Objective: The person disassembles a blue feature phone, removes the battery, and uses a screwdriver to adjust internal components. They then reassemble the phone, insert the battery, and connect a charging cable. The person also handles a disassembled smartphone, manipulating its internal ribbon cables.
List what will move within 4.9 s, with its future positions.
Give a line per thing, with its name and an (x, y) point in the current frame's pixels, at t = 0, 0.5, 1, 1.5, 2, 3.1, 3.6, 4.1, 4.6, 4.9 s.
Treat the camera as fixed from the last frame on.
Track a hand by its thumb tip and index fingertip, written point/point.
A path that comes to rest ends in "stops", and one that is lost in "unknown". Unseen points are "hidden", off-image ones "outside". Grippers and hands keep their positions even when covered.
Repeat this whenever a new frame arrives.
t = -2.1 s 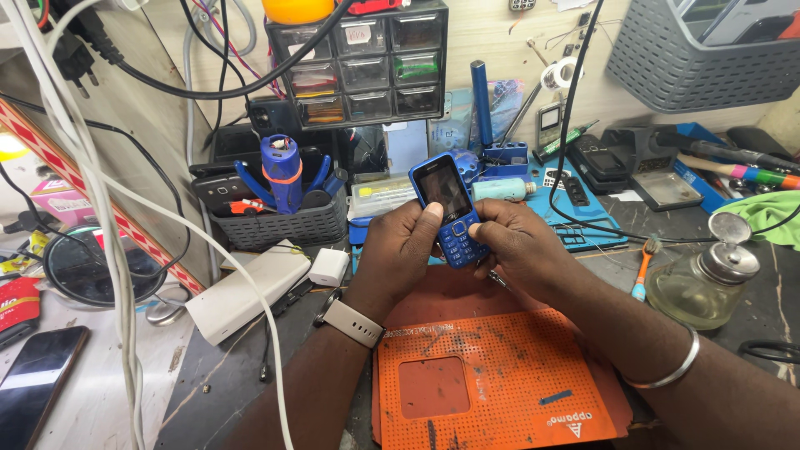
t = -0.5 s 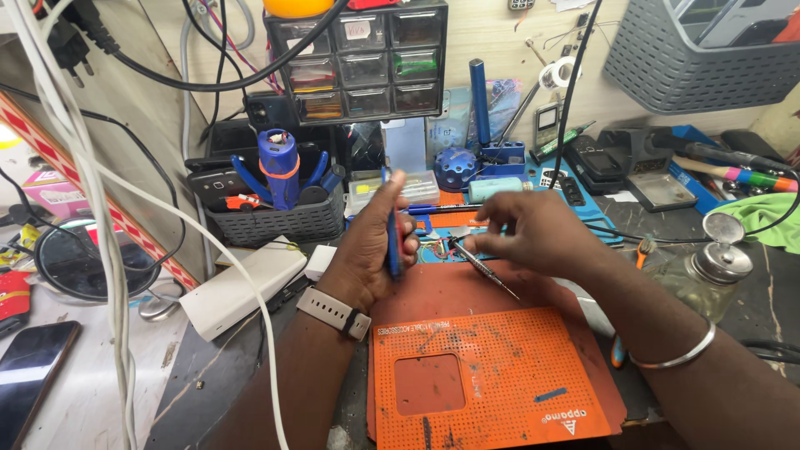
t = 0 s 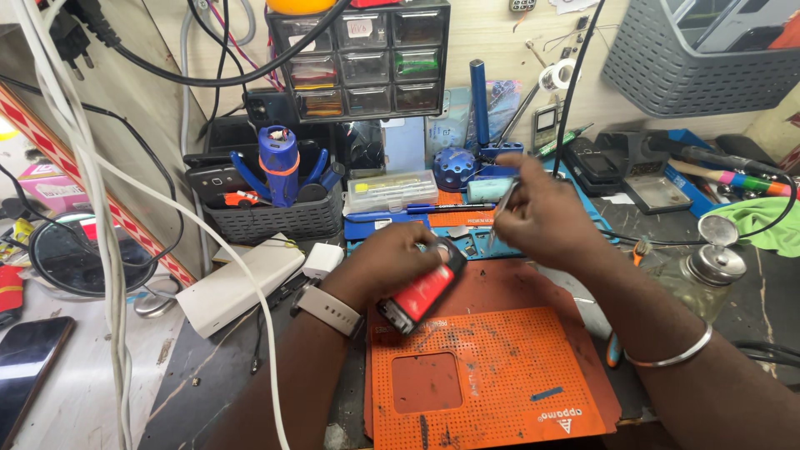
blue feature phone: (422, 290) (433, 296) stops
metal precision screwdriver: (504, 206) (493, 208) (479, 212) (480, 212) (480, 212) (494, 221) (485, 225) (478, 223) stops
left hand: (446, 257)/(437, 253) (441, 231)/(424, 233) (445, 252)/(439, 233) (444, 255)/(445, 243) (444, 253)/(444, 242) (457, 288)/(452, 264) stops
right hand: (500, 217)/(501, 170) (494, 209)/(502, 185) (487, 218)/(493, 189) (485, 221)/(491, 189) (487, 219)/(491, 189) (495, 225)/(494, 197) (484, 231)/(480, 201) (467, 246)/(464, 206) (465, 243)/(474, 206) (465, 242)/(475, 204)

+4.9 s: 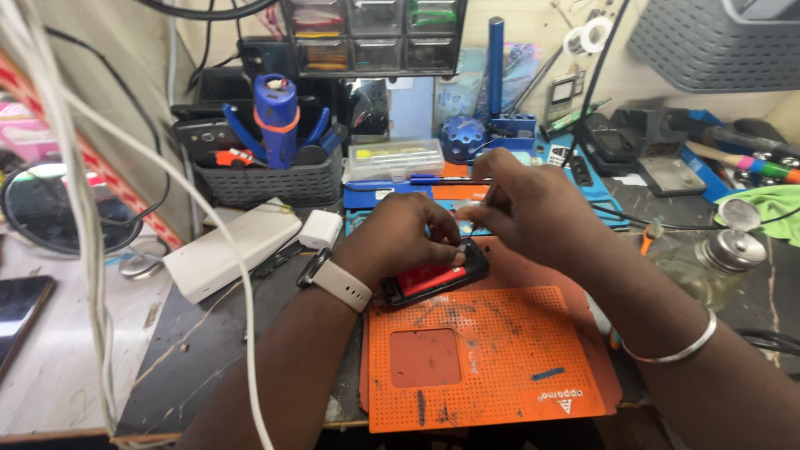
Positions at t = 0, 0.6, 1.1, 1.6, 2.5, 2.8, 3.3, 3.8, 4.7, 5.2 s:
blue feature phone: (434, 278) (431, 277) (432, 275) (449, 260) (450, 194) (456, 193) (443, 196) (438, 207) (457, 189) (459, 193)
metal precision screwdriver: (485, 201) (480, 197) (479, 197) (503, 199) (498, 264) stops
white charging cable: hidden hidden hidden hidden hidden hidden hidden hidden (411, 307) (352, 321)
left hand: (458, 265)/(455, 242) (453, 264)/(453, 240) (454, 264)/(453, 243) (450, 292)/(444, 241) (451, 177)/(447, 161) (378, 301)/(360, 289) outside (317, 403)/(297, 402) (419, 321)/(395, 304) (387, 270)/(387, 280)
right hand: (470, 218)/(482, 179) (467, 220)/(474, 181) (476, 219)/(476, 177) (490, 223)/(491, 162) (459, 216)/(452, 199) (467, 206)/(455, 195) (458, 213)/(440, 202) (445, 226)/(435, 217) (471, 203)/(452, 187) (480, 196)/(459, 160)

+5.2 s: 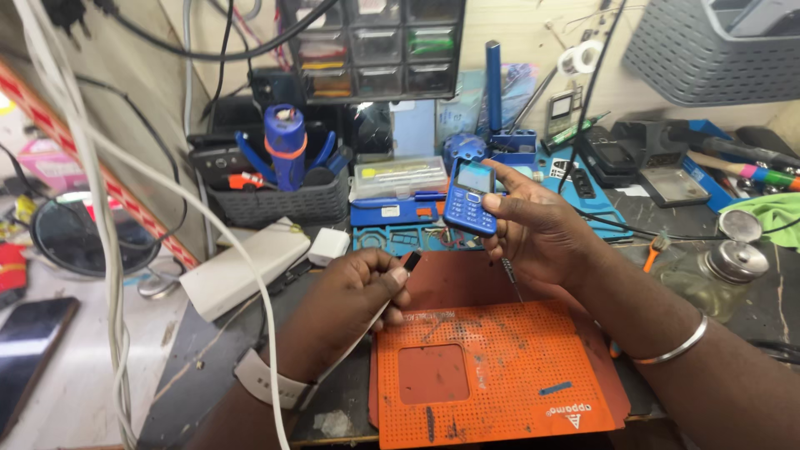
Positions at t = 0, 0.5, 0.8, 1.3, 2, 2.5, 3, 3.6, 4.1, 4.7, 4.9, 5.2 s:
blue feature phone: (471, 196) (447, 201) (441, 202) (444, 202) (431, 208) (422, 210) (420, 208) (415, 210) (409, 220) (388, 271) (402, 288) (402, 288)
white charging cable: (370, 323) (422, 265) (423, 263) (394, 262) (414, 260) (383, 327) (382, 329) (384, 326) (392, 338) (369, 375) (360, 381) (360, 381)
left hand: (402, 273)/(403, 283) (418, 273)/(413, 266) (418, 271)/(409, 267) (399, 257)/(399, 259) (410, 264)/(400, 265) (400, 264)/(400, 237) (399, 267)/(394, 232) (394, 264)/(389, 234) (402, 276)/(402, 245) (411, 292)/(388, 258) (424, 428)/(419, 380) outside
right hand: (491, 199)/(472, 165) (465, 208)/(479, 162) (461, 213)/(479, 160) (466, 206)/(479, 160) (449, 217)/(474, 162) (440, 223)/(465, 157) (441, 222)/(464, 152) (435, 232)/(464, 147) (434, 242)/(452, 152) (426, 262)/(442, 194) (423, 247)/(441, 188) (433, 235)/(450, 179)

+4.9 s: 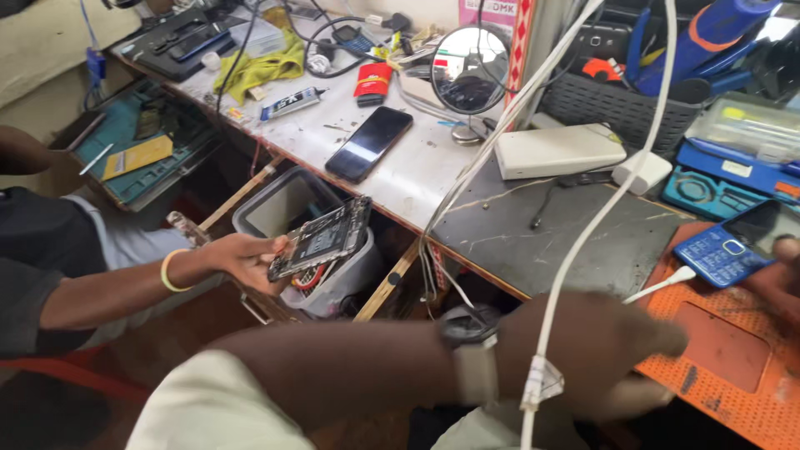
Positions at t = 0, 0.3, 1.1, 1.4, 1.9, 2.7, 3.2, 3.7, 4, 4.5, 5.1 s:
disassembled smartphone: (321, 239) (321, 239) (270, 270) (420, 299) (773, 271) (783, 169) (777, 162) (788, 173) (764, 178) (733, 132) (748, 134)
left hand: (661, 397)/(661, 352) (359, 402)/(351, 385) (320, 289)/(326, 245) (386, 333)/(435, 253) (734, 229)/outside (787, 155)/(793, 155) (793, 154)/(799, 143) outside outside outside/(778, 104) outside/(771, 112)
right hand: (697, 230)/(756, 175) (726, 221)/(795, 167) (774, 225)/outside (770, 227)/outside outside/(784, 227) outside outside outside outside (791, 241)/(796, 225) (785, 236)/(787, 227)

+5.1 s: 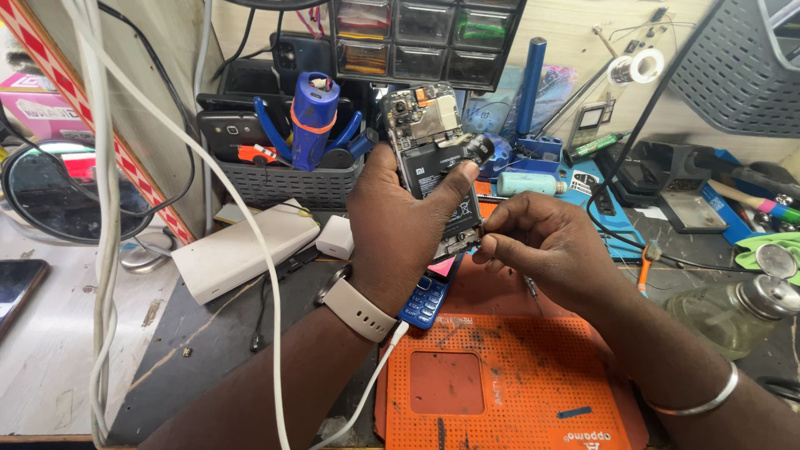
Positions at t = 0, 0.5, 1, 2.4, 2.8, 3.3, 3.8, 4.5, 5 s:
disassembled smartphone: (434, 171) (439, 166) (434, 166) (431, 167) (437, 166) (441, 163) (448, 169) (449, 171) (458, 172)
left hand: (471, 167)/(435, 157) (473, 171)/(436, 160) (465, 163)/(430, 158) (460, 160)/(429, 155) (471, 163)/(438, 146) (481, 166)/(446, 154) (491, 175)/(455, 158) (492, 173)/(450, 162) (498, 178)/(462, 159)
right hand: (488, 244)/(488, 234) (488, 238)/(483, 221) (501, 234)/(479, 222) (508, 231)/(481, 220) (493, 238)/(480, 225) (489, 239)/(478, 229) (486, 245)/(479, 239) stops

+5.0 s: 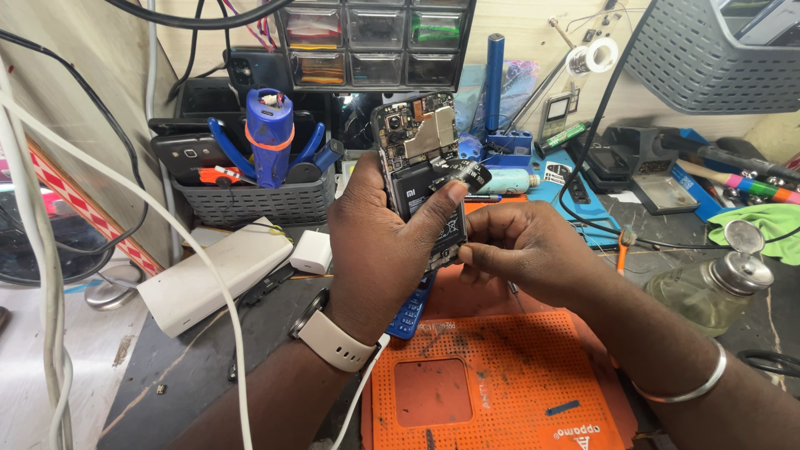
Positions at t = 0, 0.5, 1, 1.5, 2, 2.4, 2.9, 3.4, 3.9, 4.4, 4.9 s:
disassembled smartphone: (424, 179) (423, 180) (423, 180) (402, 191) (403, 188) (398, 200) stops
left hand: (462, 185)/(424, 167) (460, 183)/(422, 166) (460, 184)/(422, 169) (416, 169)/(413, 156) (432, 208)/(413, 157) (415, 176)/(422, 175) (411, 169)/(417, 173) (418, 175)/(424, 180) (401, 158)/(417, 170) (417, 167)/(424, 172) (417, 164)/(425, 173)
right hand: (464, 252)/(452, 246) (466, 248)/(449, 243) (464, 247)/(452, 246) (471, 238)/(474, 227) (470, 237)/(466, 230) (466, 241)/(465, 234) (474, 239)/(466, 235) (474, 245)/(469, 243) (470, 249)/(463, 243) (464, 249)/(457, 243) (473, 241)/(461, 239)

